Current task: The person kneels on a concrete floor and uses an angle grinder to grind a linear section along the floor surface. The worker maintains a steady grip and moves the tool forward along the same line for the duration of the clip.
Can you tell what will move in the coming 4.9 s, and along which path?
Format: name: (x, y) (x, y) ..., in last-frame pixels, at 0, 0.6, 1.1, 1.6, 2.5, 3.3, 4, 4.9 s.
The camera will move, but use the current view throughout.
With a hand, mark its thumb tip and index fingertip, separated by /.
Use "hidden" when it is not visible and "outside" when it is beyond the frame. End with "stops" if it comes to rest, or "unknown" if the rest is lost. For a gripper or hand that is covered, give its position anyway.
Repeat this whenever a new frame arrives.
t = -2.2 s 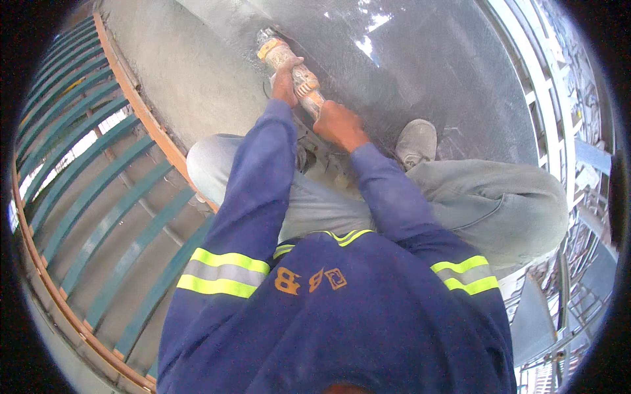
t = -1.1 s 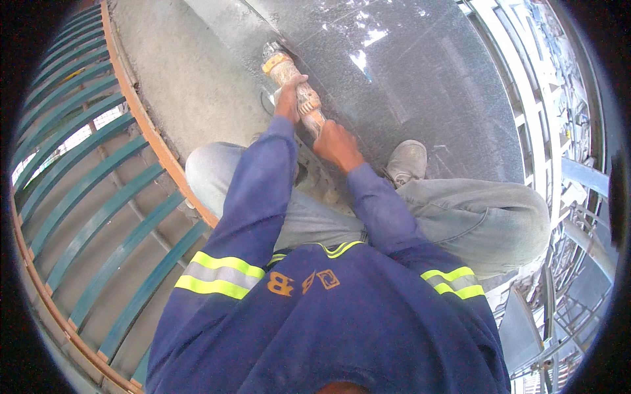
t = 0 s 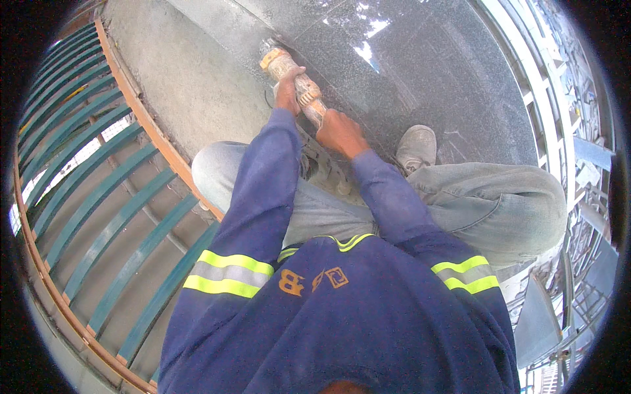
right hand: (326, 132)/(330, 125) (329, 140)/(334, 131) (326, 131)/(329, 123) (329, 138)/(333, 133) (329, 143)/(334, 134) (330, 144)/(334, 135) (325, 138)/(330, 128) (327, 134)/(331, 127)

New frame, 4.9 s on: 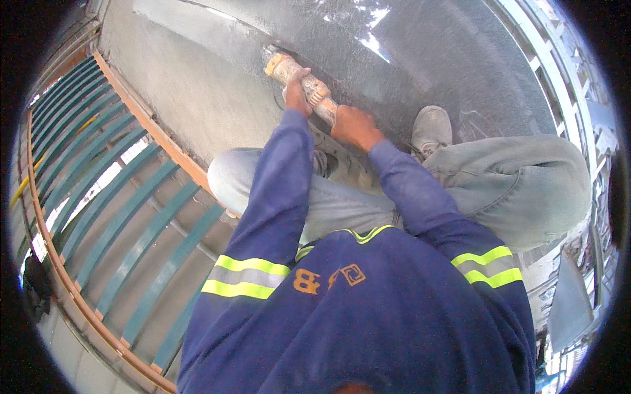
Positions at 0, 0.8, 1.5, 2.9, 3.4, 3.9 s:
orange angle grinder: (306, 85) (268, 85) (251, 121) (286, 164) (316, 169) (324, 143)
left hand: (307, 71)/(309, 73) (265, 71)/(268, 71) (240, 109)/(249, 110) (274, 156)/(283, 152) (305, 160)/(314, 154) (318, 133)/(321, 131)
right hand: (339, 129)/(342, 121) (330, 135)/(339, 112) (393, 8)/outside (404, 24)/(401, 2) (403, 21)/(400, 0) (395, 38)/(402, 15)

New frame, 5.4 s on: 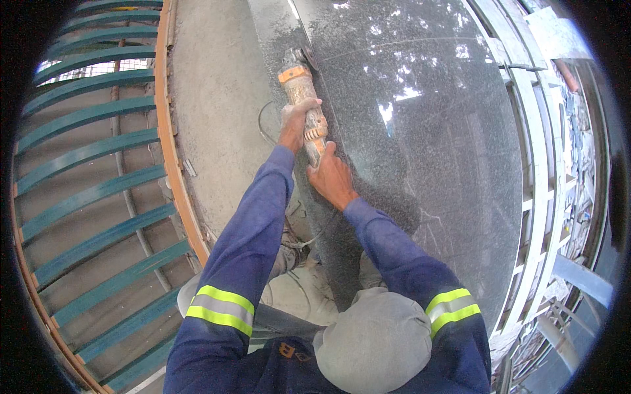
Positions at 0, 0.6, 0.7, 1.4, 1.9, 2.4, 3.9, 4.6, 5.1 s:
right hand: (312, 167)/(328, 150) (310, 168)/(328, 153) (310, 169)/(327, 154) (308, 168)/(324, 155) (308, 174)/(325, 159) (309, 165)/(325, 153) (304, 176)/(314, 178) (306, 180)/(313, 182) (307, 180)/(313, 183)

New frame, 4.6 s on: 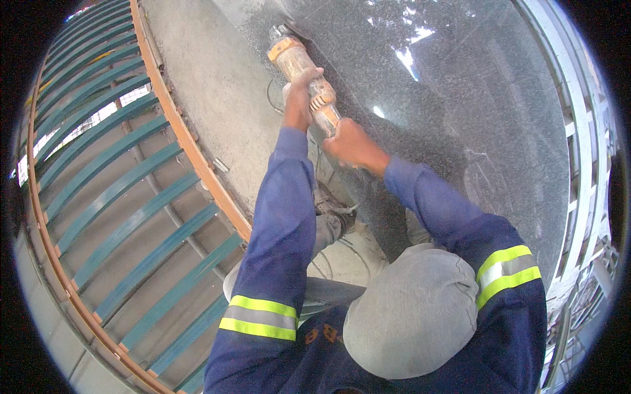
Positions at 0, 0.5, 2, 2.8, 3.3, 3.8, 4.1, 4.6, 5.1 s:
left hand: (320, 72)/(317, 72) (318, 71)/(318, 72) (321, 69)/(319, 71) (315, 63)/(314, 64) (317, 65)/(317, 69) (318, 61)/(318, 63) (319, 68)/(319, 71) (314, 60)/(315, 62) (317, 68)/(318, 71)

